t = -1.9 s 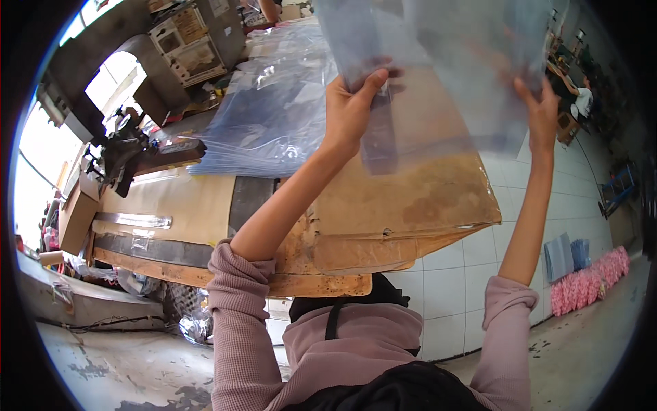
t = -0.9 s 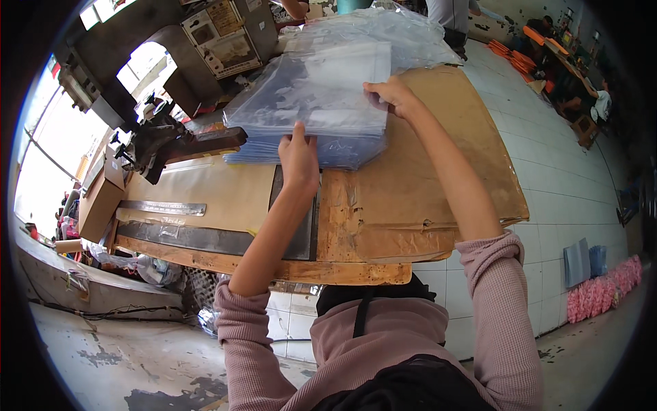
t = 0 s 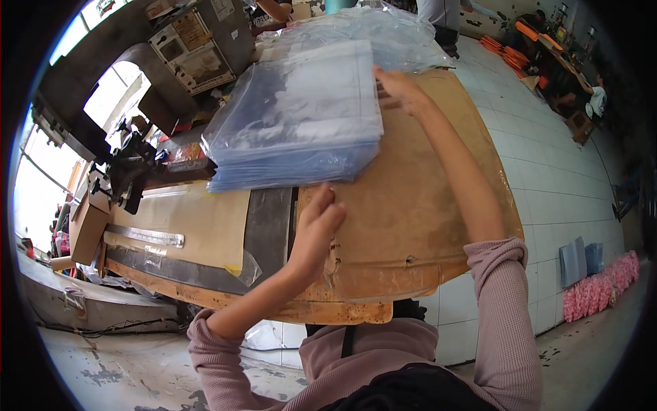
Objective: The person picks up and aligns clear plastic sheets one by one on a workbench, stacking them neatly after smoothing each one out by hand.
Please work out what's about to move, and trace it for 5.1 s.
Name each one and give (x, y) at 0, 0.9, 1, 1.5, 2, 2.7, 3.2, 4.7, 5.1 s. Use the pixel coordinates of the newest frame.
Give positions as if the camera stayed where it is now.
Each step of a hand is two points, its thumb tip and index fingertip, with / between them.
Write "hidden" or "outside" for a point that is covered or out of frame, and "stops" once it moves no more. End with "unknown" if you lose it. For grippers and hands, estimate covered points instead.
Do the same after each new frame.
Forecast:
single clear plastic bag: hidden hidden (386, 34) (433, 21) (554, 118) (437, 256) (431, 265) (423, 261) (429, 263)
left hand: (335, 205)/(338, 191) (327, 188)/(344, 163) (326, 187)/(342, 162) (324, 183)/(338, 157) (354, 196)/(356, 161) (397, 380)/(411, 362) (390, 302)/(363, 255) (391, 338)/(376, 301) (397, 349)/(382, 303)
right hand: (369, 79)/(369, 81) (414, 56)/(403, 42) (418, 58)/(406, 46) (487, 27)/(487, 26) (620, 198)/(616, 190) (537, 263)/(530, 255) (381, 183)/(377, 170) (417, 364)/(417, 359) (418, 360)/(421, 359)

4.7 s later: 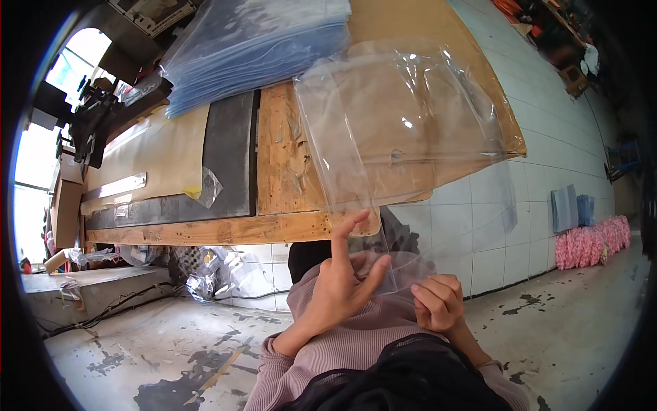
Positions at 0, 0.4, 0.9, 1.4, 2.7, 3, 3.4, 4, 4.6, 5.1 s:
single clear plastic bag: (409, 164) (416, 165) (414, 167) (414, 160) (449, 189) (439, 183) (436, 185) (444, 166) (443, 164) (443, 160)
left hand: (379, 261)/(357, 214) (387, 274)/(364, 216) (381, 298)/(380, 252) (390, 303)/(387, 257) (418, 321)/(427, 299) (383, 290)/(370, 212) (365, 80)/(362, 89) (363, 74)/(357, 79) (371, 84)/(362, 83) (366, 88)/(352, 71)
right hand: (414, 295)/(413, 287) (415, 289)/(418, 288) (400, 294)/(408, 288) (403, 295)/(410, 289) (377, 74)/(391, 74) (375, 77)/(392, 79) (377, 103)/(383, 72) (377, 101)/(380, 71) (388, 105)/(387, 79) (384, 102)/(378, 73)

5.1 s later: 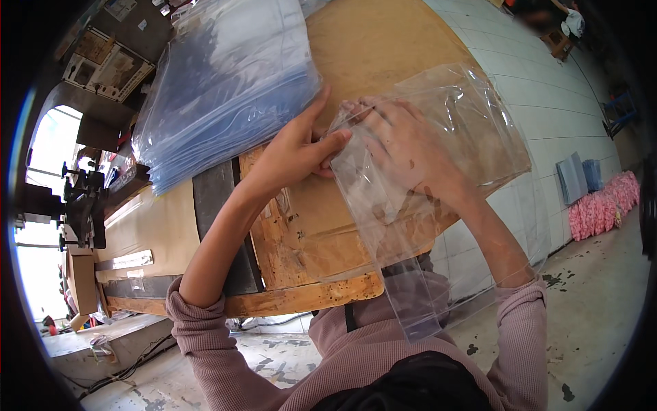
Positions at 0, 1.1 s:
left hand: (348, 135)/(331, 110) (338, 172)/(391, 138)
right hand: (371, 140)/(359, 109) (363, 119)/(350, 98)

